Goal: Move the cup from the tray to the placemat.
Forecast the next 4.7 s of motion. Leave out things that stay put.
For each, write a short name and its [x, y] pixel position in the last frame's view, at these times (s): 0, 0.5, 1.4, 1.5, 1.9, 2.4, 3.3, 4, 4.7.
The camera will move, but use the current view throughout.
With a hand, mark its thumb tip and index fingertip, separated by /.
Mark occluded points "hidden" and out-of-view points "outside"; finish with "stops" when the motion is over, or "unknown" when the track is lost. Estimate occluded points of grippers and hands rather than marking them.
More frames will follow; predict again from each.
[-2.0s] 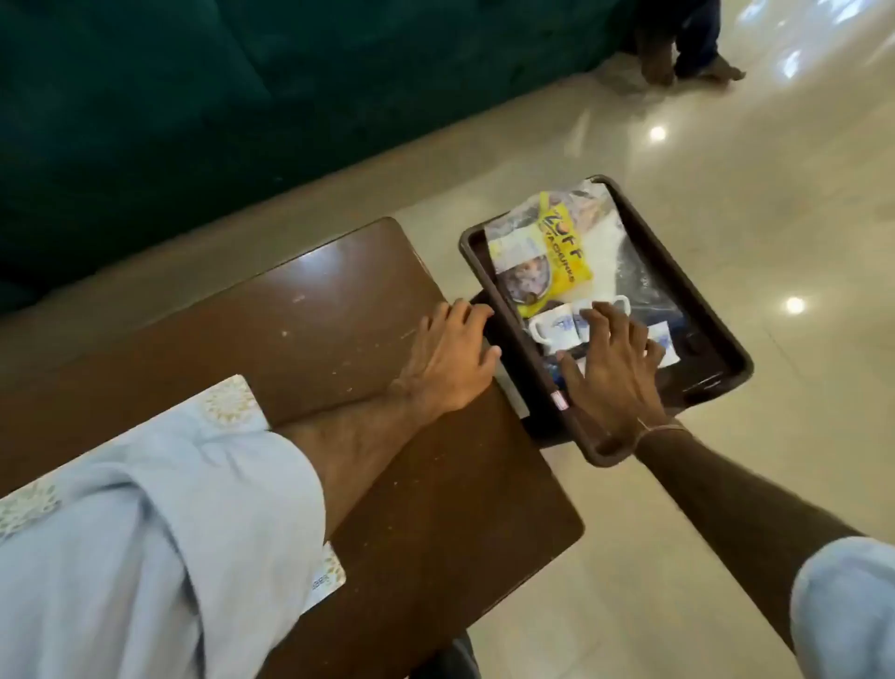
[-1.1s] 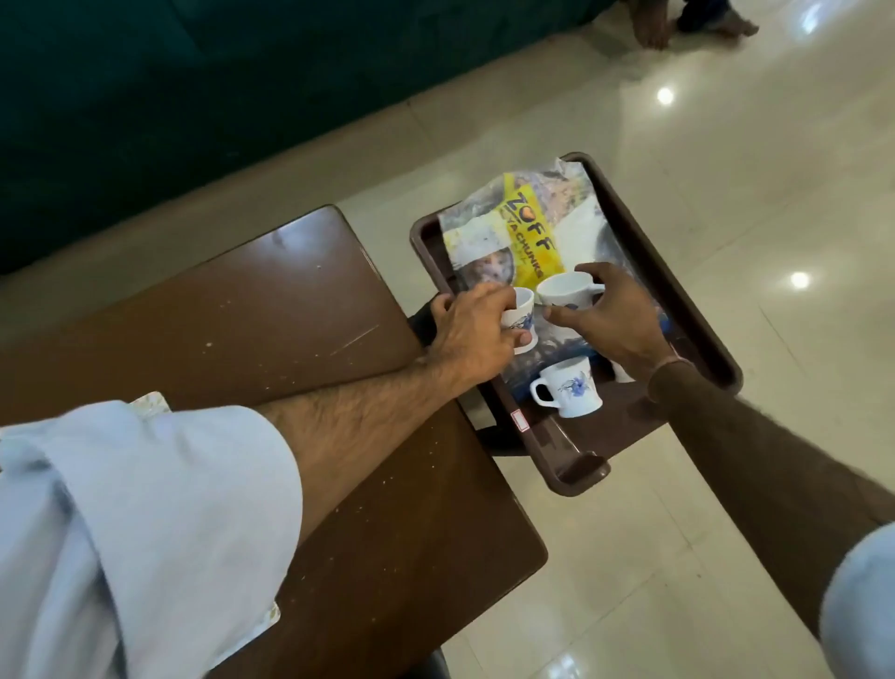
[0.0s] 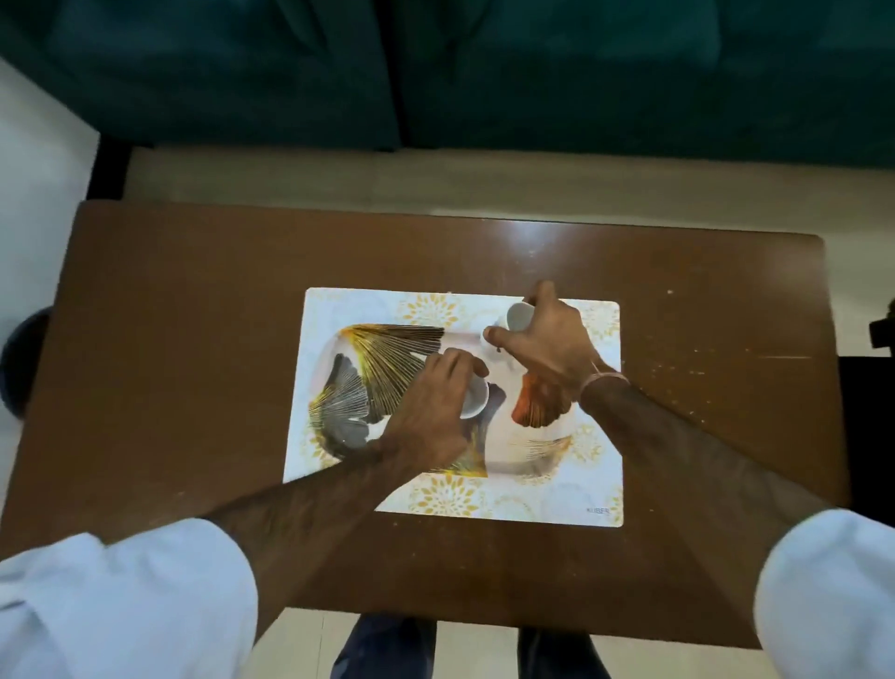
white cup with blue print: [471, 396] [425, 406] [425, 428] stops
white cup with blue print: [519, 321] [436, 346] [428, 367] stops
white cup with blue print: outside outside outside outside outside outside outside [705, 368] [508, 384]
white cup with blue print: outside outside outside outside outside outside outside [852, 386] [530, 429]
left hand: [488, 405]/[480, 375] [434, 447]/[406, 380] [418, 396]/[392, 349] [425, 360]/[407, 330] [591, 315]/[581, 277] outside outside [684, 393]/[739, 350] [479, 392]/[537, 369]
right hand: [486, 328]/[526, 305] [408, 319]/[474, 320] [426, 307]/[472, 321] [454, 306]/[486, 317] [653, 316]/[677, 294] outside outside [797, 401]/[842, 354] [504, 452]/[543, 394]

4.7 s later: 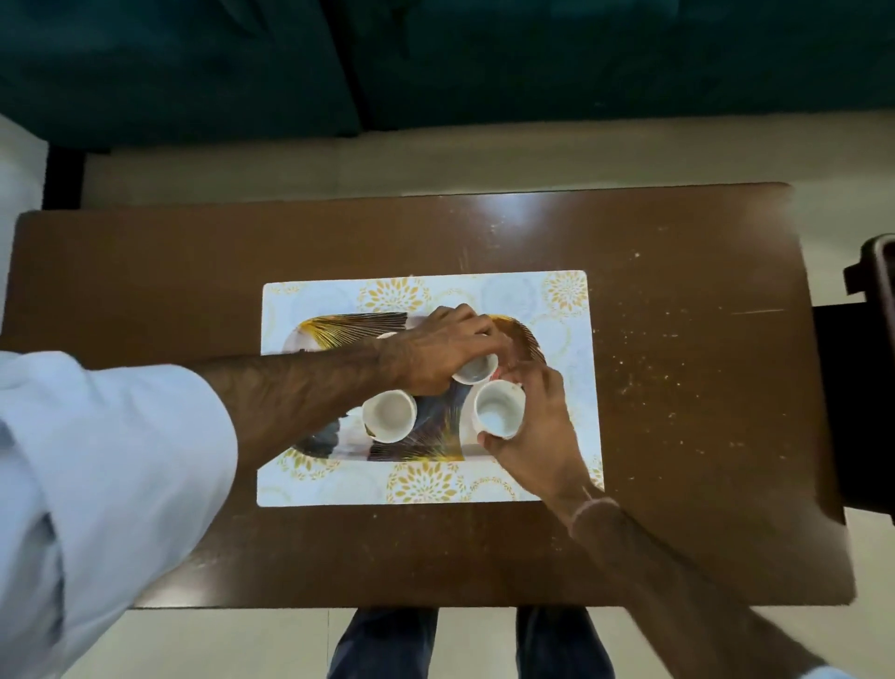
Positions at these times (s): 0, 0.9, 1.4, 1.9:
white cup with blue print: [475, 365] [445, 366] [435, 357] [435, 357]
white cup with blue print: [498, 409] [437, 421] [436, 416] [435, 410]
left hand: [446, 376]/[503, 347] [430, 344]/[448, 319] [393, 393]/[401, 371] [388, 385]/[393, 367]
right hand: [475, 434]/[509, 372] [450, 432]/[478, 367] [443, 410]/[438, 381] [435, 389]/[433, 375]

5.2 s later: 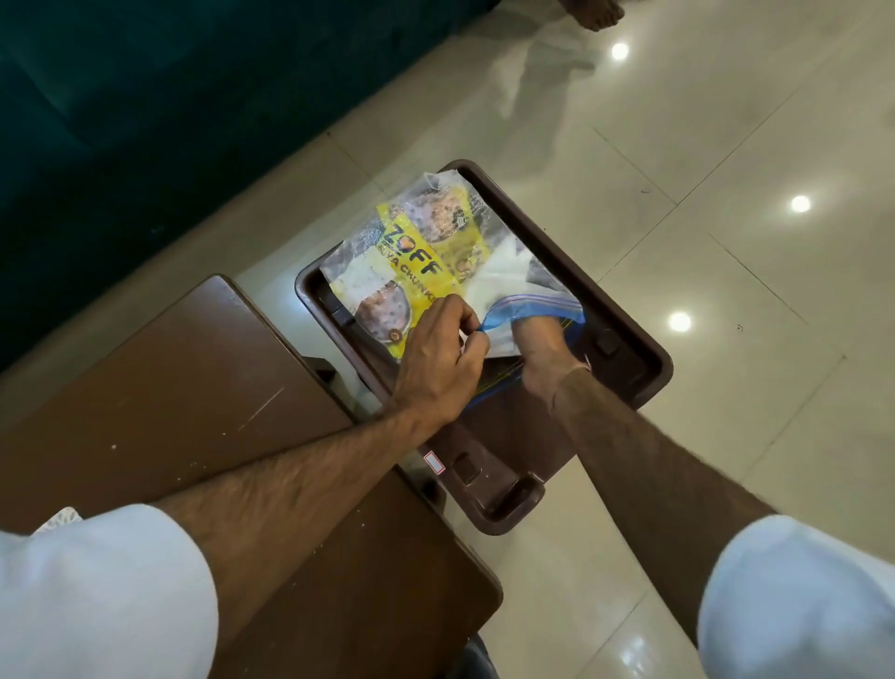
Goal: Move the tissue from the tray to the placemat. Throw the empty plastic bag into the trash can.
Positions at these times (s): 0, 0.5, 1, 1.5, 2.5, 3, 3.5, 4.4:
folded white tissue: [503, 284] [569, 417] [502, 399] [249, 483] outside outside hidden hidden
clear zip bag with blue seal: [447, 280] [454, 285] [472, 287] stops
left hand: [477, 332]/[471, 333] [493, 373]/[483, 366] [487, 424]/[478, 398] [186, 522]/[191, 522] outside outside outside unknown
right hand: [495, 308]/[489, 303] [583, 418]/[587, 401] [506, 372]/[508, 370] [231, 442]/[241, 431] outside/[65, 637] outside/[45, 619] outside/[37, 530] unknown

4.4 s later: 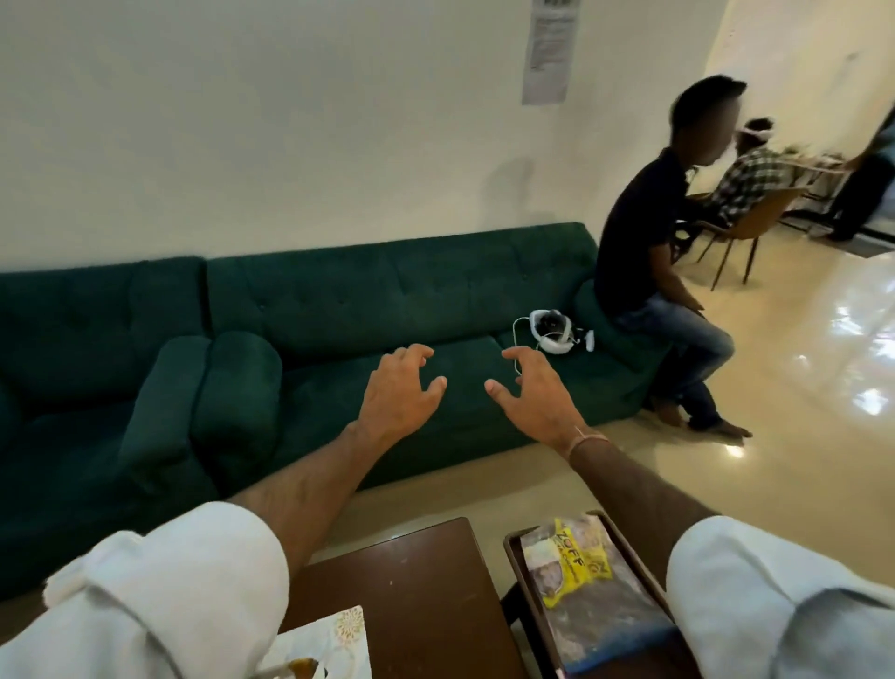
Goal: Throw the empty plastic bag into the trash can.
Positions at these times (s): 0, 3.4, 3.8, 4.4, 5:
clear zip bag with blue seal: [590, 591] [574, 609] [567, 609] [536, 572] [538, 566]
yellow Zoff soya chunks packet: [562, 563] hidden hidden [615, 625] [615, 625]
yellow Zoff soya chunks packet: [593, 549] hidden hidden [642, 590] [642, 590]
left hand: [443, 379]/[429, 351] [548, 548]/[538, 530] [528, 530]/[526, 536] [520, 572]/[518, 584] [502, 551]/[490, 554]

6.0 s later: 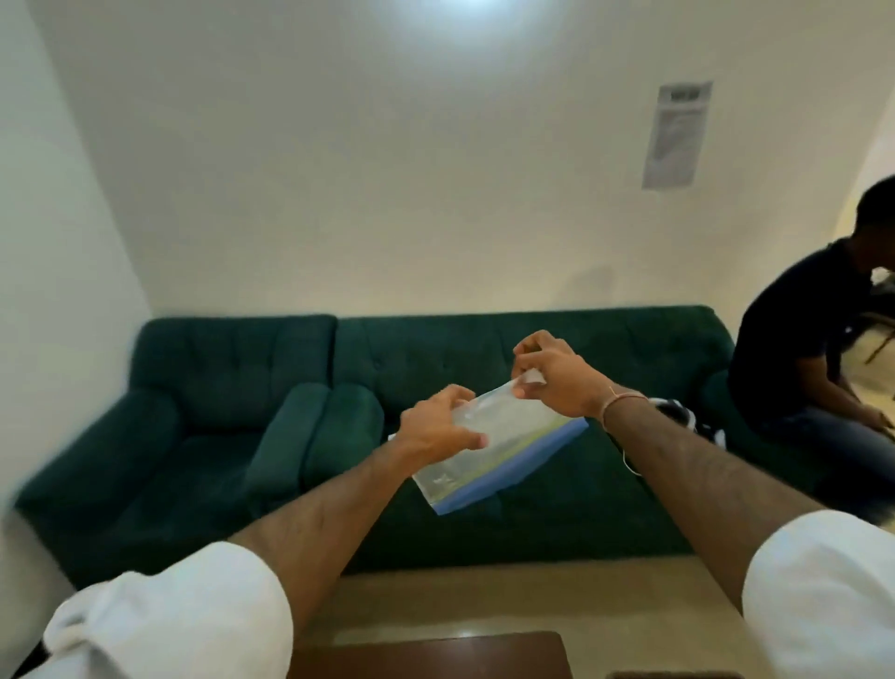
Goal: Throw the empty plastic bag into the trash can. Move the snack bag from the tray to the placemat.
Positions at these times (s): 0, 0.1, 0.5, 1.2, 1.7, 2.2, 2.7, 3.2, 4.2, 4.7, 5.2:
clear zip bag with blue seal: [496, 445] [468, 435] [341, 392] outside outside outside outside outside outside hidden hidden
left hand: [486, 441]/[473, 403] [471, 420]/[462, 403] [361, 371]/[362, 369] outside outside outside outside outside outside outside outside
right hand: [513, 394]/[515, 388] [488, 369]/[485, 358] [381, 385]/[402, 367] outside/[2, 438] outside outside outside outside outside outside outside

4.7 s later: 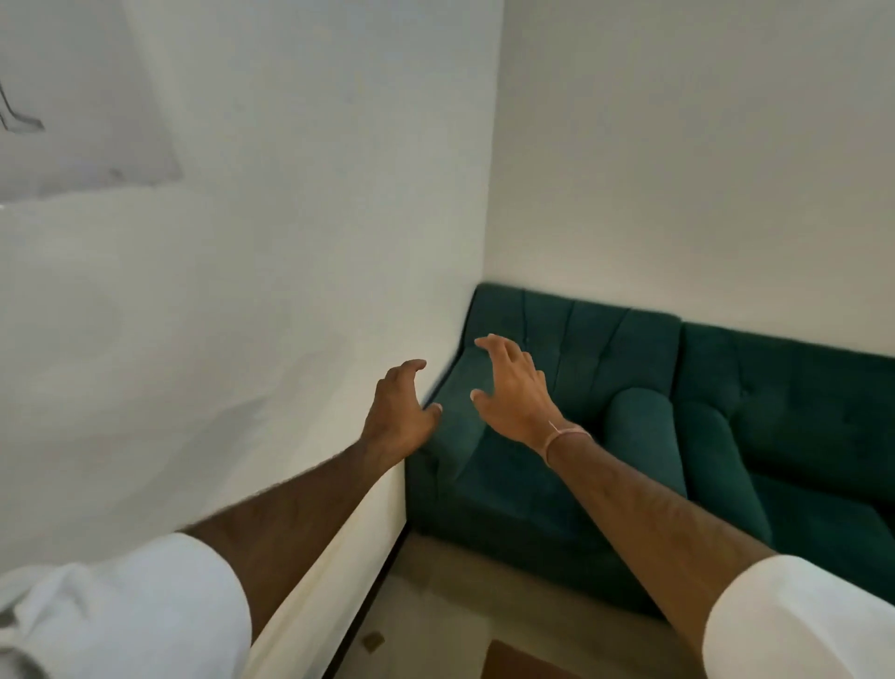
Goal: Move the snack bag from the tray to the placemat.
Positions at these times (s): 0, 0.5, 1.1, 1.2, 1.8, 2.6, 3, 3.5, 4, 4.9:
left hand: [438, 409]/[420, 365] [752, 327]/[711, 253] outside outside outside outside outside outside outside outside
right hand: [476, 393]/[479, 341] [885, 315]/outside outside outside outside outside unknown

